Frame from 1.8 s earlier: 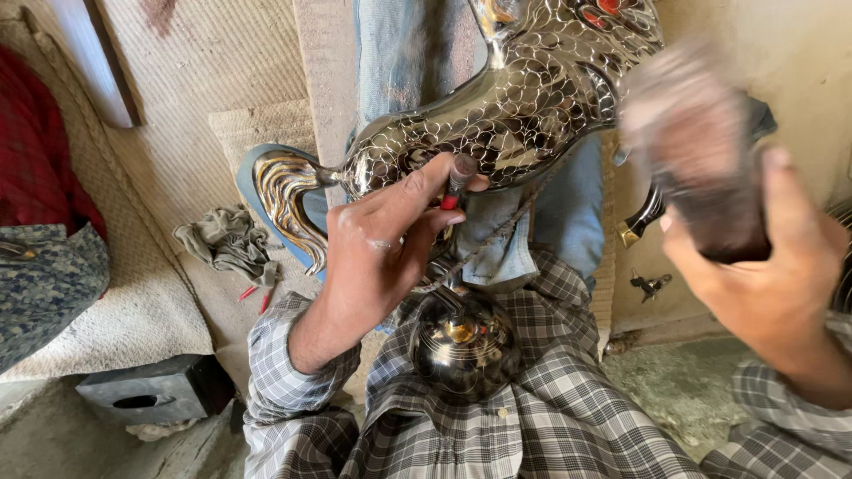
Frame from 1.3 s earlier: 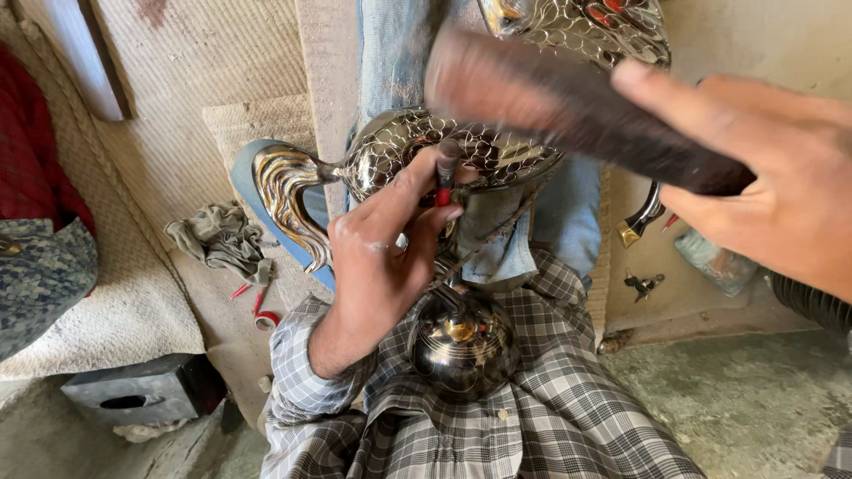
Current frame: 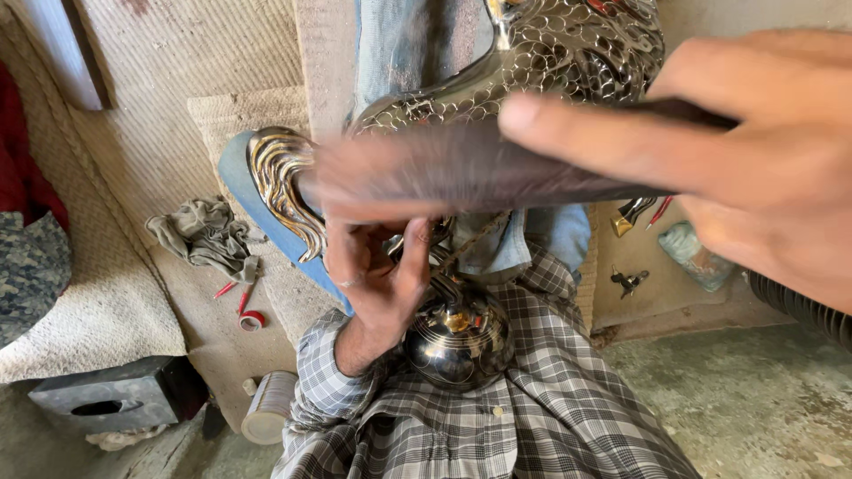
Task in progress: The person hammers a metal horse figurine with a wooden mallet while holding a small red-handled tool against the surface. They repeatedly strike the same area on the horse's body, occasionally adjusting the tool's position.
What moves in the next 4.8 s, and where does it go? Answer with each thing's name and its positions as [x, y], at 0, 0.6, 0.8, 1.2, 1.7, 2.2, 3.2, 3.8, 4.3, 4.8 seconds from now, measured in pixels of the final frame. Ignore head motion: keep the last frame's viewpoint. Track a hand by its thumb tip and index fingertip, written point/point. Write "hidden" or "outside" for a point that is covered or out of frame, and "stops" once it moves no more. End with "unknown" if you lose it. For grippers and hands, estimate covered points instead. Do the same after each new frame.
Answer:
dark wooden mallet: [519, 162] [587, 101] [721, 89] [599, 180] [691, 205] [619, 270] [775, 193] [562, 168] [531, 154] [615, 167]
small red-handled metal chisel: hidden [436, 202] [435, 209] [468, 211] [499, 227] [519, 256] [469, 210] [427, 213] [406, 220] [454, 221]
left hand: [419, 215]/[384, 192] [451, 208]/[440, 170] [450, 211]/[445, 178] [450, 206]/[482, 179] [440, 225]/[512, 203] [455, 229]/[536, 250] [444, 219]/[476, 181] [431, 214]/[409, 164] [425, 221]/[394, 190] [445, 221]/[463, 196]
right hand: [651, 169]/[539, 127] [684, 181]/[663, 79] [739, 191]/[727, 152] [671, 217]/[664, 152] [636, 251]/[669, 216] [609, 273]/[633, 266] [654, 245]/[720, 188] [662, 204]/[596, 130] [662, 198]/[590, 137] [666, 225]/[669, 142]

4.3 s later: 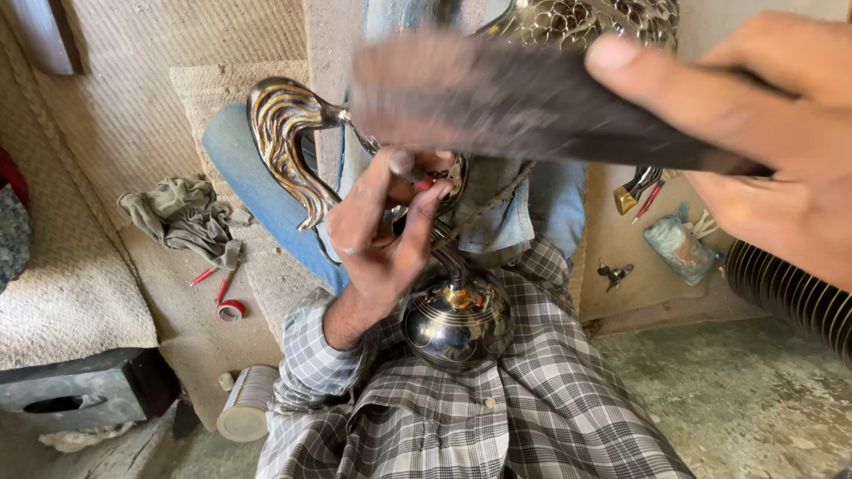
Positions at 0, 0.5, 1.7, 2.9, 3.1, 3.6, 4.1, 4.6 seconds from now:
dark wooden mallet: [552, 106] [635, 123] [816, 179] [714, 111] [705, 143] [781, 217] [719, 196] [624, 227]
small red-handled metal chisel: [418, 178] [468, 181] [463, 185] [380, 167] [455, 136] [492, 147] [512, 178] [518, 201]
left hand: [436, 183]/[408, 144] [456, 184]/[482, 149] [459, 200]/[478, 157] [410, 170]/[374, 136] [464, 167]/[457, 94] [468, 159]/[506, 97] [452, 196]/[545, 136] [450, 191]/[554, 176]
right hand: [680, 154]/[622, 77] [680, 186]/[697, 88] [703, 199]/[730, 192] [658, 209]/[635, 132] [642, 259]/[675, 176] [664, 238]/[716, 217] [653, 239]/[722, 195] [617, 258]/[687, 242]

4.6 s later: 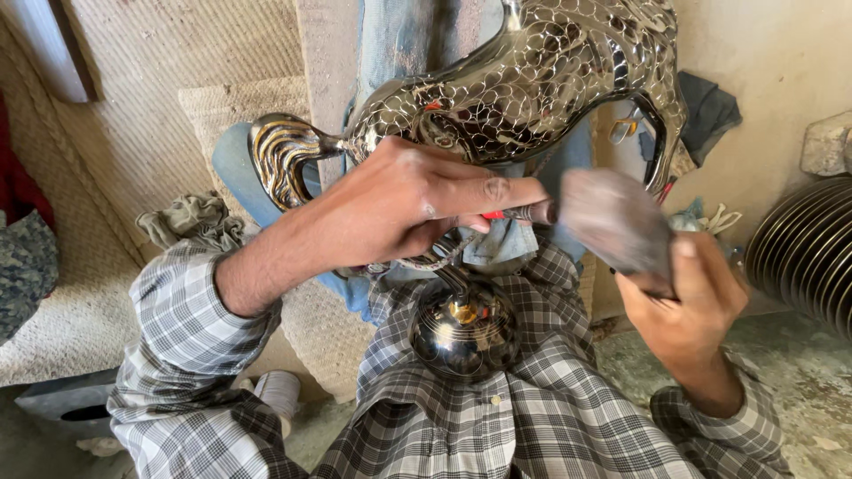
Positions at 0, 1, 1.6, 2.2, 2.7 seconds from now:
dark wooden mallet: [623, 232] [633, 222] [705, 188] [657, 130] [568, 120]
small red-handled metal chisel: [509, 213] [499, 185] [500, 199] [459, 172] [421, 174]
left hand: [442, 203]/[542, 189] [452, 191]/[535, 154] [448, 210]/[519, 171] [443, 178]/[475, 134] [430, 184]/[411, 124]
right hand: [619, 261]/[686, 250] [635, 256]/[684, 239] [655, 237]/[752, 201] [667, 206]/[716, 120] [680, 156]/[624, 86]

